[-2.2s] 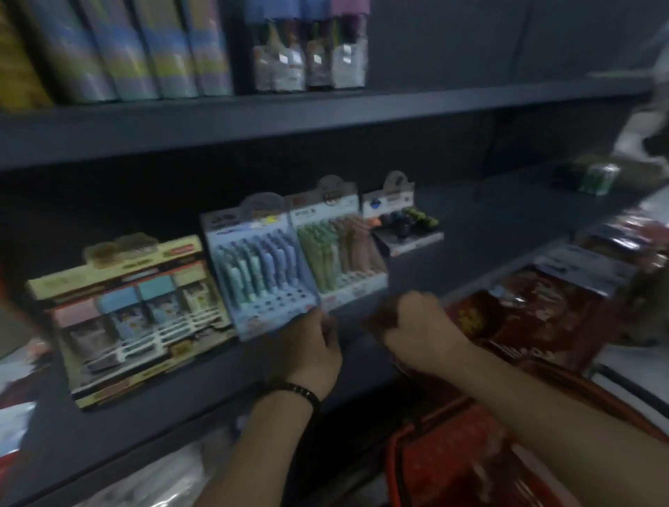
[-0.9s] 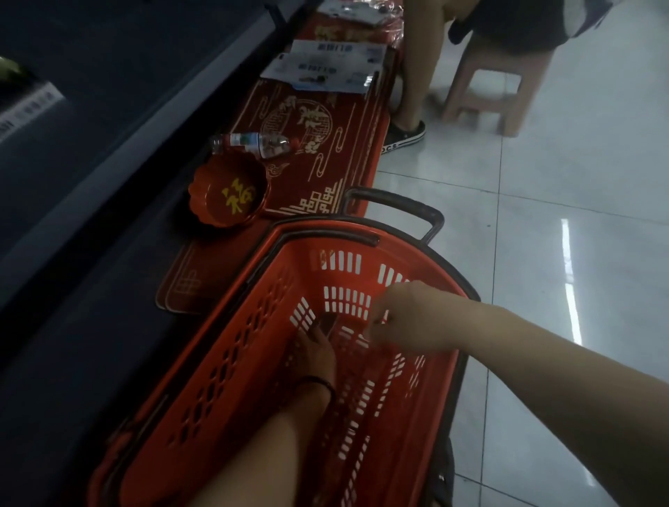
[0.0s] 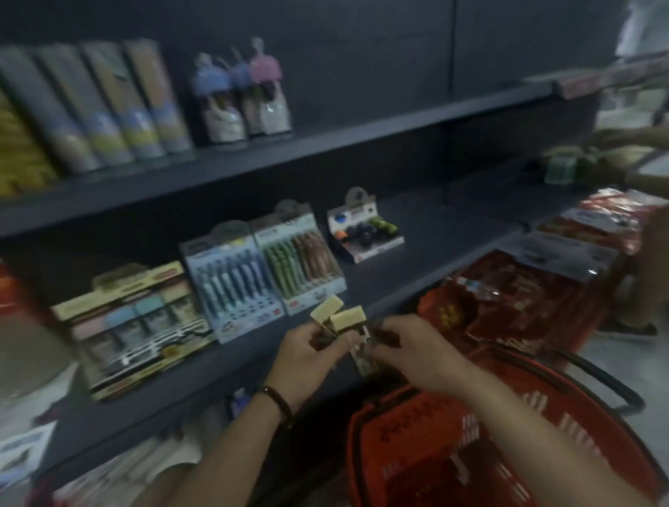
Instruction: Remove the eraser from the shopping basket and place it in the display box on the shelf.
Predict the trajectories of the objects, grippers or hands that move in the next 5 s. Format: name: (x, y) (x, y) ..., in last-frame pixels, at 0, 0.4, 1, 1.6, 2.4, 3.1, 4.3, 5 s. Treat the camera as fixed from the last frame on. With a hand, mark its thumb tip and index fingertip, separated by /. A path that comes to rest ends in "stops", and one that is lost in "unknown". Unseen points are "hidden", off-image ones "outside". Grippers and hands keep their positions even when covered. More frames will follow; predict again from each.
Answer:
yellow-capped clear stationery case: (356, 339) (211, 341) (155, 295) (170, 300) (173, 298) (176, 308) hidden hidden
yellow-capped clear stationery case: (330, 317) (190, 319) (130, 332) (135, 337) (125, 323) (130, 318) (177, 307) (181, 310)
left hand: (358, 333)/(353, 334) (206, 329)/(209, 329) (128, 332)/(127, 320) (132, 333)/(135, 324) (120, 321)/(121, 316) (127, 316)/(120, 304) (172, 342)/(174, 337) (254, 337)/(253, 335)
right hand: (366, 349)/(370, 350) (211, 333)/(224, 337) (168, 279)/(154, 277) (181, 280)/(171, 282) (184, 283)/(169, 276) (184, 292)/(173, 286) (175, 280)/(170, 285) (292, 302)/(297, 309)

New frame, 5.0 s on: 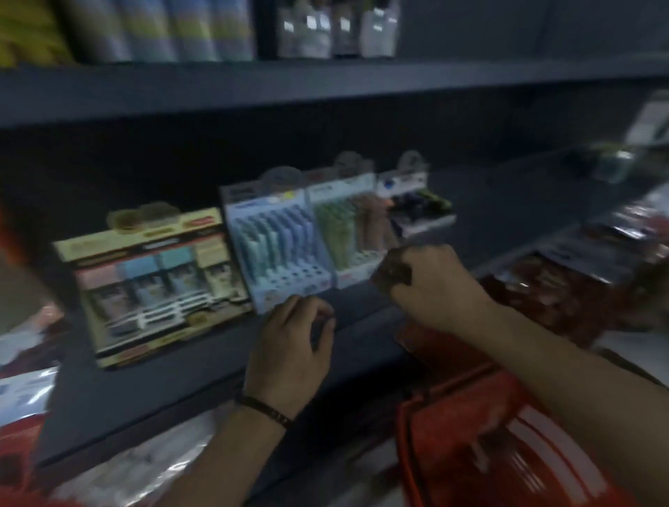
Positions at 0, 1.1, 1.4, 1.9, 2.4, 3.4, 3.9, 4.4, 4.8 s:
pink-capped clear stationery case: hidden hidden hidden (526, 413) (401, 338) (108, 275) (93, 293) (97, 308) hidden
pink-capped clear stationery case: hidden hidden hidden hidden (374, 304) (29, 287) outside (24, 287) (67, 289)
left hand: (331, 318)/(331, 316) (494, 456)/(494, 466) (506, 467)/(495, 480) (529, 420)/(516, 421) (396, 325)/(397, 316) outside/(9, 276) outside outside/(0, 265) (35, 285)/(44, 265)
right hand: (381, 280)/(393, 291) (589, 465)/(591, 476) (601, 455)/(589, 464) (540, 417)/(522, 390) (413, 344)/(414, 343) (133, 256)/(113, 255) (112, 272)/(97, 270) (106, 285)/(92, 281) (60, 268)/(33, 240)

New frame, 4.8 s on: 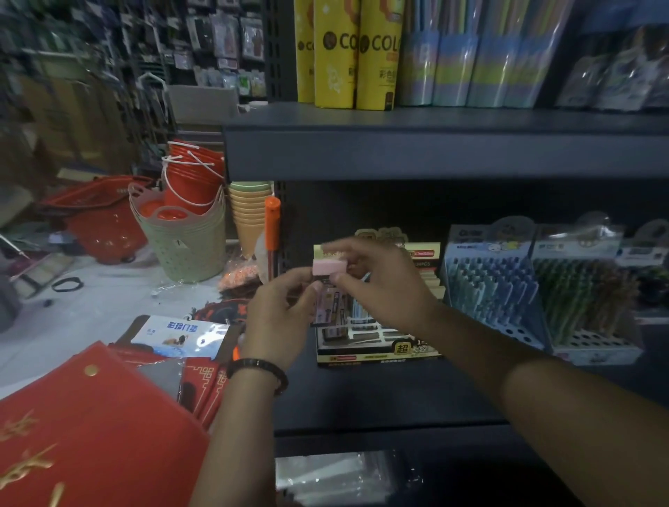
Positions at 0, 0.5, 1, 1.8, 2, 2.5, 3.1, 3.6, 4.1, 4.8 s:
pink-capped clear stationery case: (328, 291) (335, 304) (337, 313) (337, 313) (337, 313) (337, 313) (337, 313) (337, 313) (337, 313) hidden
teal-capped clear stationery case: hidden hidden hidden hidden hidden hidden outside outside (510, 381) (400, 292)
teal-capped clear stationery case: hidden hidden hidden hidden hidden hidden hidden outside (466, 351) (363, 294)
left hand: (316, 283)/(331, 269) (313, 291)/(316, 278) (322, 287)/(324, 276) outside outside outside outside outside (512, 365)/(477, 349) (353, 275)/(357, 271)
right hand: (335, 273)/(324, 245) (345, 288)/(333, 269) (366, 288)/(361, 262) outside outside outside outside outside (525, 377)/(539, 379) (413, 269)/(401, 263)

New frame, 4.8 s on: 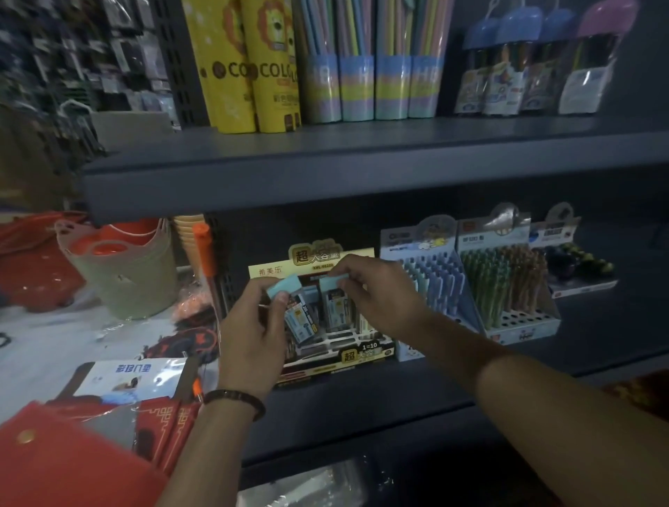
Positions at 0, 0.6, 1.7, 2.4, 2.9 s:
teal-capped clear stationery case: (295, 310) (299, 308) (304, 304) (329, 312) (341, 313)
left hand: (282, 293)/(286, 288) (289, 291)/(295, 286) (296, 287)/(301, 284) (318, 299)/(318, 283) (312, 304)/(320, 296)
right hand: (345, 277)/(333, 274) (341, 285)/(333, 283) (326, 283)/(319, 281) (334, 292)/(322, 272) (353, 294)/(341, 286)

